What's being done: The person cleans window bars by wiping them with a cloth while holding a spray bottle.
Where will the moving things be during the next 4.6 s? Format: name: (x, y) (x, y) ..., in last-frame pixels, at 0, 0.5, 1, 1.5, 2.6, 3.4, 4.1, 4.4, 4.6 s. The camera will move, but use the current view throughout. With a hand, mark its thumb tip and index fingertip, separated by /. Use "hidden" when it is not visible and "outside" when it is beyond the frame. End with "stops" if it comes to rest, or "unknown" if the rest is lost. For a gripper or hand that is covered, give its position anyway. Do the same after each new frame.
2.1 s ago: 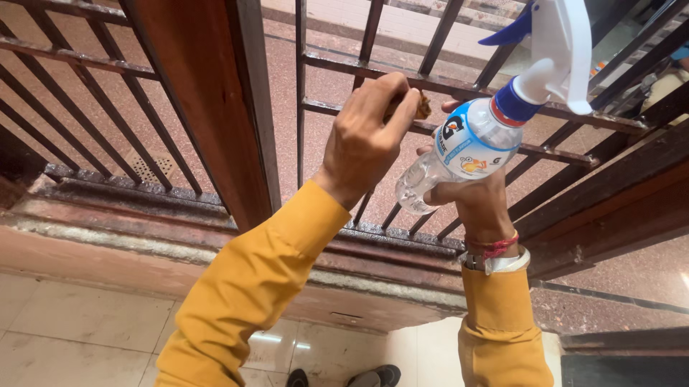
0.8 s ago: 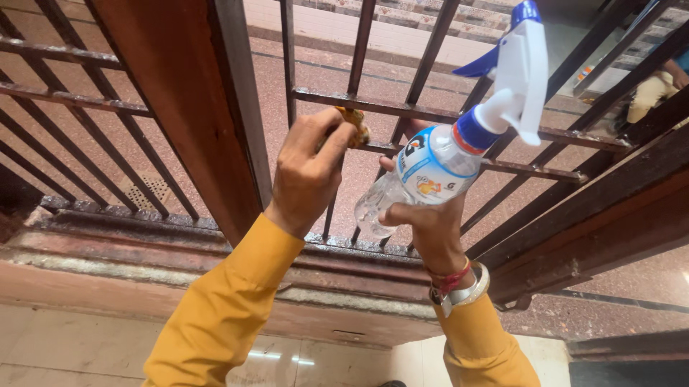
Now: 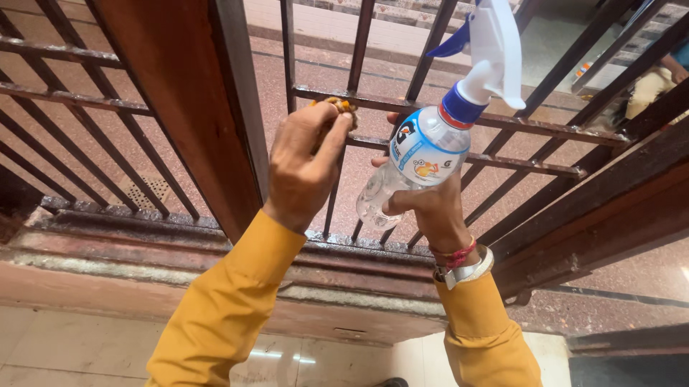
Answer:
clear spray bottle with blue and white trigger: (433, 145) (432, 145) (416, 150) (414, 153) (429, 155) (379, 156) (388, 160) (390, 151) (385, 153)
yellow cleaning cloth: (341, 110) (345, 118) (350, 120) (345, 120) (342, 117) (344, 123) (344, 120) (344, 121) (351, 124)
left hand: (344, 126)/(344, 114) (340, 126)/(343, 112) (343, 130)/(347, 116) (335, 133)/(343, 118) (325, 137)/(338, 117) (332, 132)/(337, 116) (337, 134)/(339, 120) (342, 147)/(349, 131) (343, 134)/(347, 118)
right hand: (388, 202)/(411, 118) (391, 204)/(401, 121) (372, 207)/(391, 141) (354, 186)/(381, 151) (383, 187)/(418, 118) (347, 162)/(405, 129) (350, 167)/(411, 121) (353, 157)/(412, 125) (351, 155)/(408, 136)

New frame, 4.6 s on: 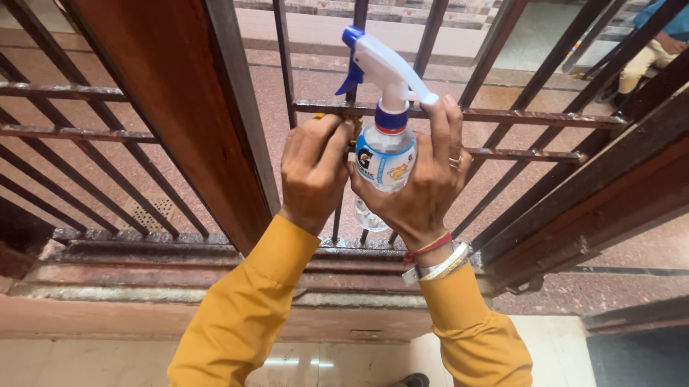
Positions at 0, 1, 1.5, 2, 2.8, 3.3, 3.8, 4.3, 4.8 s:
clear spray bottle with blue and white trigger: (385, 151) (383, 160) stops
right hand: (352, 156)/(407, 131) (357, 172)/(402, 136) (355, 179)/(394, 141) (355, 183)/(394, 145) (355, 180)/(398, 143) (354, 179)/(396, 139) (350, 180)/(397, 144) (352, 179)/(397, 150) (352, 180)/(393, 143)

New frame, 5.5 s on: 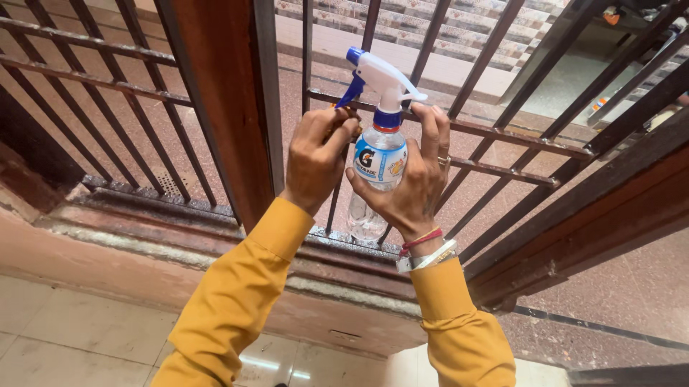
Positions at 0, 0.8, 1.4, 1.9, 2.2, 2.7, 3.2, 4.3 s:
yellow cleaning cloth: (350, 114) (347, 136) (330, 123) (333, 126) (325, 123) (326, 124) (325, 120) (324, 131)
left hand: (355, 130)/(352, 120) (342, 131)/(343, 128) (316, 134)/(327, 117) (318, 145)/(340, 120) (319, 137)/(334, 118) (319, 132)/(334, 114) (314, 129)/(325, 110) (333, 140)/(340, 118)

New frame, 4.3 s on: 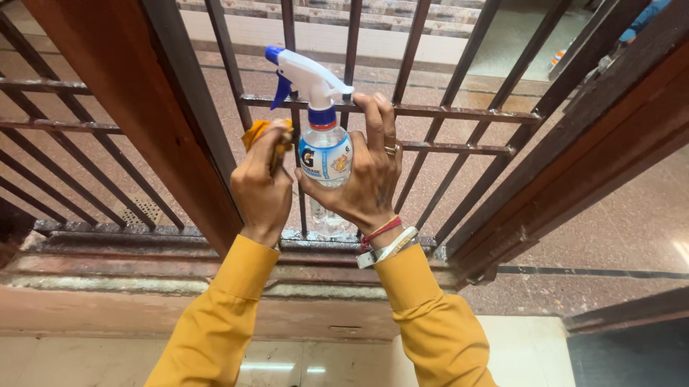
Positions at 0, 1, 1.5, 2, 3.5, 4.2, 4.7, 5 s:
yellow cleaning cloth: (267, 138) (271, 124) (282, 129) (271, 141) (285, 137) (279, 147) (280, 133) (278, 131)
left hand: (280, 146)/(281, 122) (275, 138)/(273, 118) (272, 140)/(268, 123) (285, 157)/(286, 128) (281, 144)/(279, 127) (273, 145)/(276, 115) (263, 144)/(267, 126) (270, 143)/(273, 128)

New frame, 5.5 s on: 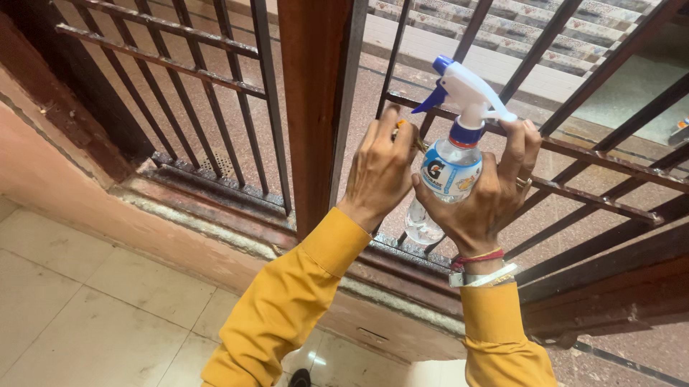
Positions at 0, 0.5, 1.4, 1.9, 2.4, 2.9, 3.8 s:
left hand: (406, 143)/(406, 134) (404, 135)/(408, 131) (411, 132)/(407, 119) (400, 133)/(410, 120) (395, 132)/(397, 113) (402, 153)/(411, 123) (416, 155)/(420, 137)

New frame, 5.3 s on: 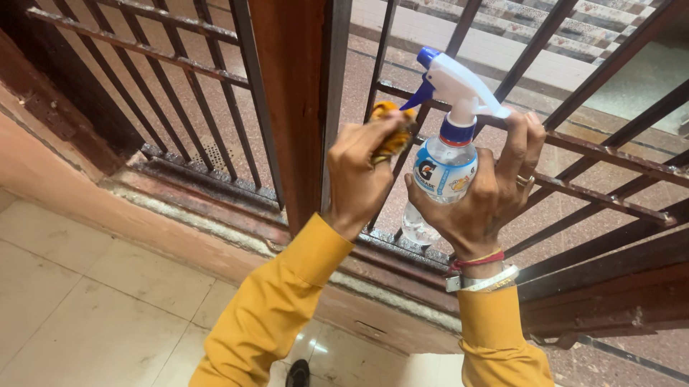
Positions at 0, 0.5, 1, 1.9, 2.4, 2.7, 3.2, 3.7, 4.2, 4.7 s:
clear spray bottle with blue and white trigger: (447, 164) (449, 163) (448, 164) (447, 168) (450, 165) (451, 165) (450, 163) (446, 197) (416, 247) (422, 251)
yellow cleaning cloth: (392, 129) (394, 117) (395, 128) (399, 124) (401, 118) (401, 120) (392, 135) (394, 163) (413, 159) (419, 157)
left hand: (387, 139)/(399, 117) (393, 138)/(403, 114) (392, 136)/(401, 105) (392, 142)/(410, 122) (392, 132)/(406, 110) (391, 135)/(403, 111) (378, 167)/(401, 133) (391, 192)/(403, 157) (419, 183)/(427, 167) (428, 173)/(434, 160)
right hand: (412, 171)/(470, 147) (413, 167)/(472, 144) (413, 167)/(474, 144) (414, 167)/(472, 143) (418, 168)/(472, 145) (415, 166)/(472, 146) (419, 164)/(471, 149) (408, 197)/(472, 167) (384, 254)/(433, 219) (388, 255)/(430, 213)

